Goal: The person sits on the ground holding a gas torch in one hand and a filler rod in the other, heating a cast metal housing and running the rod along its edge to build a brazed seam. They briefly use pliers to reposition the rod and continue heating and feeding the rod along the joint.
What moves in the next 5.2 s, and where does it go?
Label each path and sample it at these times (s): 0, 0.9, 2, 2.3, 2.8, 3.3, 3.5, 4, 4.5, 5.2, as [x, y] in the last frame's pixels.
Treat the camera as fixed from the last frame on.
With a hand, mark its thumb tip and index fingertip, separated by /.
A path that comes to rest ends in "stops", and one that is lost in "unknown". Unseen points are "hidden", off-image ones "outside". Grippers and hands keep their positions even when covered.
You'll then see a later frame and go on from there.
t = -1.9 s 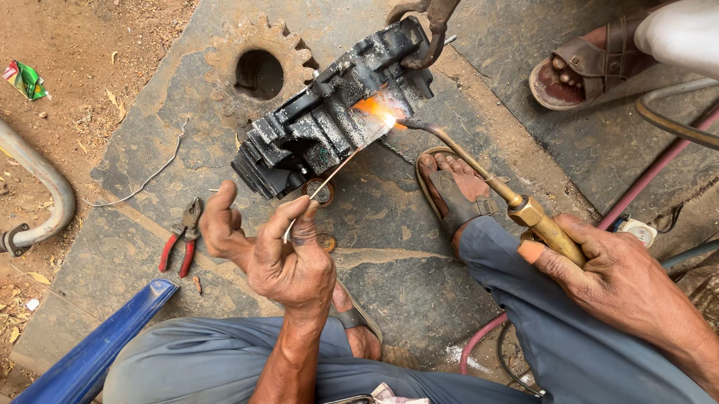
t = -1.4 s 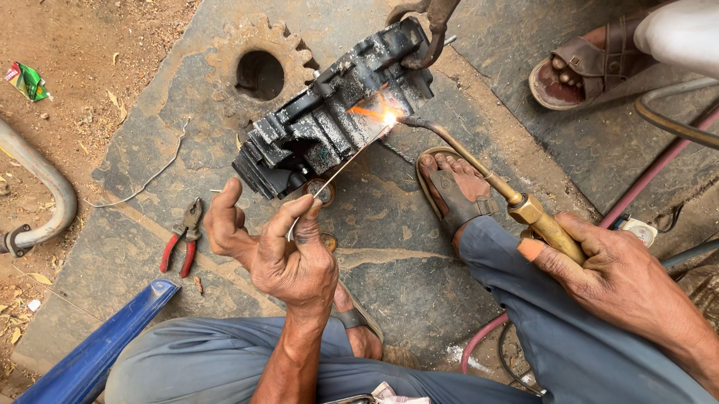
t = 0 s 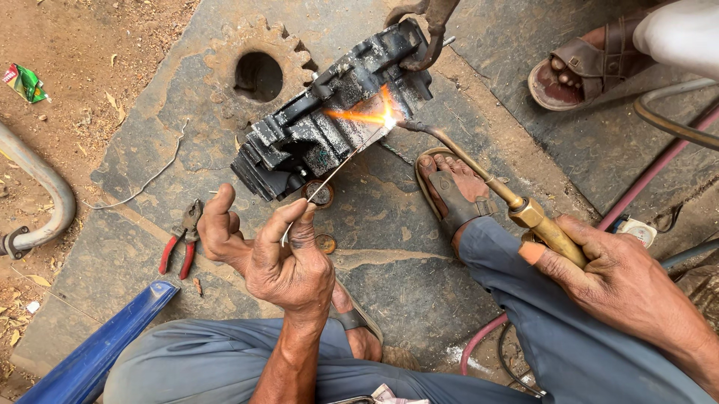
brass gas torch: [520, 206] [518, 210] [552, 210] [624, 213] [542, 204] [526, 227] [520, 229] [514, 231] [513, 231] [529, 216]
short thin filler rod: [334, 175] [331, 177] [308, 194] [278, 233] [333, 248] [341, 213] [349, 211] [344, 218] [344, 215] [363, 196]
left hand: [314, 208]/[304, 208] [309, 211]/[299, 211] [298, 225]/[282, 222] [235, 267]/[205, 258] [294, 242]/[286, 231] [310, 217]/[305, 208] [322, 218]/[316, 211] [322, 217]/[316, 209] [323, 219]/[317, 211] [363, 244]/[367, 221]
right hand: [527, 256]/[543, 252] [526, 259]/[548, 259] [555, 261]/[574, 255] [622, 279]/[644, 265] [555, 253]/[573, 235] [544, 270]/[548, 236] [531, 275]/[552, 259] [527, 276]/[549, 261] [526, 274]/[544, 256] [540, 263]/[549, 236]

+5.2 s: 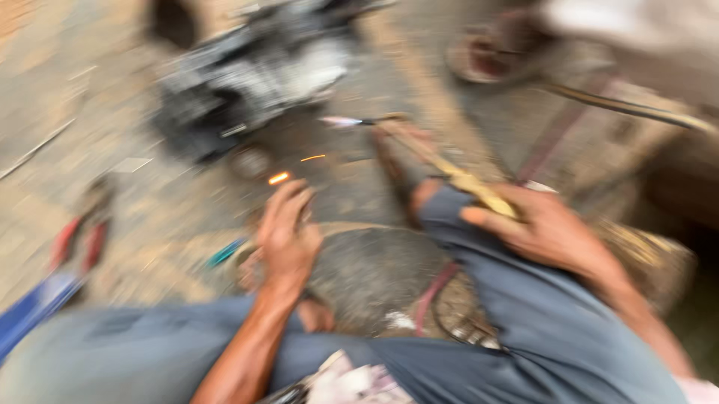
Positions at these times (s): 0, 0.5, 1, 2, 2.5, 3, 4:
brass gas torch: [458, 177] [512, 196] outside hidden hidden outside hidden
short thin filler rod: [301, 164] hidden hidden hidden hidden hidden [280, 207]
left hand: [303, 214]/[306, 189] [297, 220]/[300, 209] [383, 297]/[380, 284] [498, 333]/[477, 345] [488, 329]/[476, 322] outside [335, 319]/[304, 308]
right hand: [468, 218]/[475, 196] [517, 246]/[516, 233] outside [710, 334]/[703, 335] [717, 376]/[718, 381] outside outside

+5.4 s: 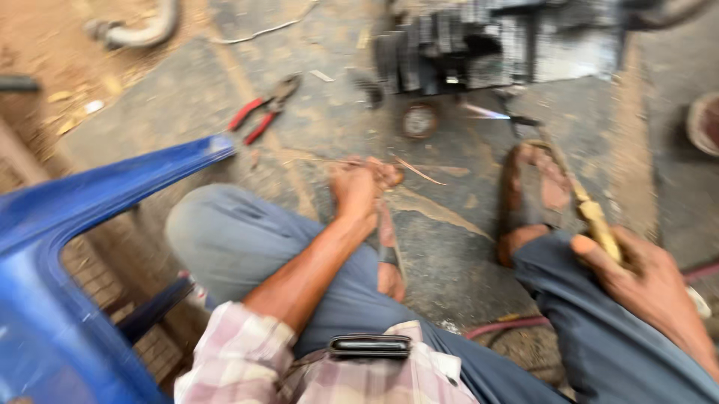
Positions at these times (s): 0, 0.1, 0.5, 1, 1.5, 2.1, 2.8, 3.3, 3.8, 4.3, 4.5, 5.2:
brass gas torch: [586, 208] [595, 202] [590, 212] [598, 224] [621, 226] [623, 252] hidden hidden hidden [649, 237] [622, 226] [606, 213]
long thin filler rod: [359, 164] [407, 189] [386, 179] stops
red-handled pliers: [268, 107] [268, 107] [268, 107] [279, 109] [311, 105] [266, 162] [239, 63] [265, 57] [264, 84] [384, 209] [435, 181] [456, 147]
small silver metal strip: [321, 75] [321, 75] [321, 75] [321, 75] [321, 75] [321, 75] [321, 75] [323, 76] [320, 83] [465, 127] [525, 79] [531, 67]
left hand: [384, 143]/[373, 137] [387, 148]/[376, 143] [304, 111]/[246, 66] [314, 115]/[272, 115] [333, 116]/[342, 99] [269, 250]/[310, 182] [231, 66]/[244, 44] [266, 51]/[274, 28] [272, 89]/[257, 74] [391, 261]/[394, 262] [458, 226]/[474, 220] [470, 172]/[491, 177]
right hand: [578, 245]/[589, 254] [580, 244]/[593, 248] [585, 252]/[597, 257] [589, 259]/[594, 249] [592, 251]/[598, 249] [580, 271]/[581, 267] unknown

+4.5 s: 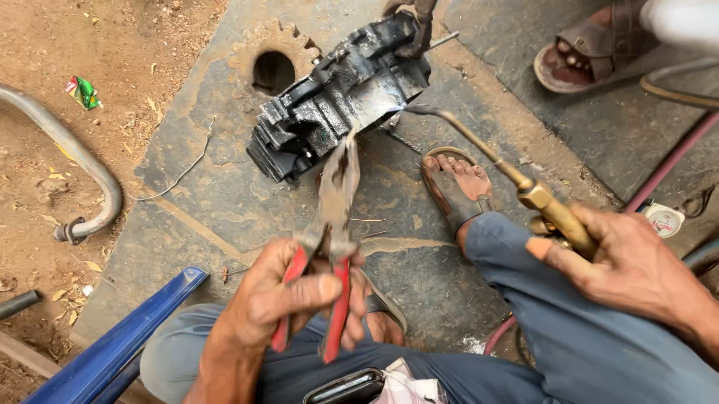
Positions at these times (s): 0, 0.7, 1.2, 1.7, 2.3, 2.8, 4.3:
brass gas torch: [529, 191] [507, 188] stops
red-handled pliers: [327, 241] [344, 199] [351, 194] [351, 193] [353, 192] stops
small silver metal strip: [353, 132] [366, 114] [373, 114] [372, 113] [373, 112] [375, 112] hidden
left hand: [328, 283]/[358, 264] [340, 225]/[370, 216] [350, 217]/[378, 210] [350, 216]/[378, 209] [350, 215]/[380, 208] [351, 215]/[381, 208] [354, 211]/[383, 204]
right hand: [530, 253]/[544, 234] [510, 245]/[527, 229] [509, 247]/[539, 248] [507, 244]/[537, 240] [516, 232]/[532, 228] stops

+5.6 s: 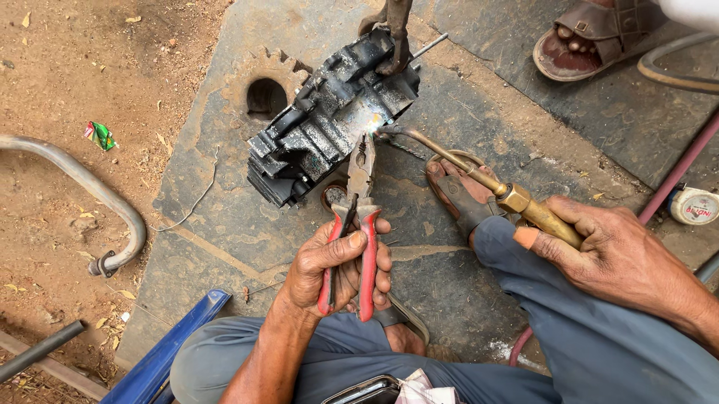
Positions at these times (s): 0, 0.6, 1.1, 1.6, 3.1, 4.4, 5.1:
brass gas torch: [508, 194] [505, 196] [504, 196] [502, 196] [640, 202] [540, 208] [568, 184]
long thin filler rod: [267, 287] [267, 287] [267, 287] [267, 287] [308, 278] [233, 286] [130, 377]
red-handled pliers: [355, 211] [353, 212] [353, 210] [352, 211] [399, 239] stops
left hand: [352, 234]/[383, 225] [350, 234]/[381, 224] [350, 232]/[381, 223] [350, 233]/[380, 224] [308, 256]/[309, 262] [268, 259]/[258, 253] [168, 272]/[165, 246]
right hand: [517, 241]/[543, 241] [516, 243]/[543, 245] [514, 243]/[545, 248] [514, 246]/[541, 245] [644, 257]/[629, 226] [544, 252]/[554, 238] [569, 227]/[560, 208]

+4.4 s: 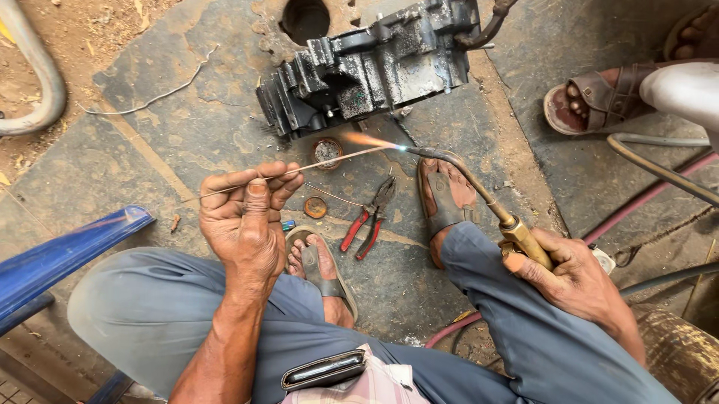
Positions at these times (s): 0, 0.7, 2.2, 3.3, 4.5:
brass gas torch: [511, 224] [532, 214] [505, 225] [578, 237] [568, 223]
long thin filler rod: [275, 176] [65, 244] [206, 204] [235, 256] [201, 202]
left hand: [260, 180]/[251, 171] [122, 154]/[123, 124] [301, 175]/[290, 170] [315, 155]/[317, 150] [292, 159]/[293, 150]
right hand: [505, 261]/[511, 253] [522, 249]/[517, 232] [500, 258]/[517, 261] [554, 271]/[550, 249] [557, 263]/[554, 241]

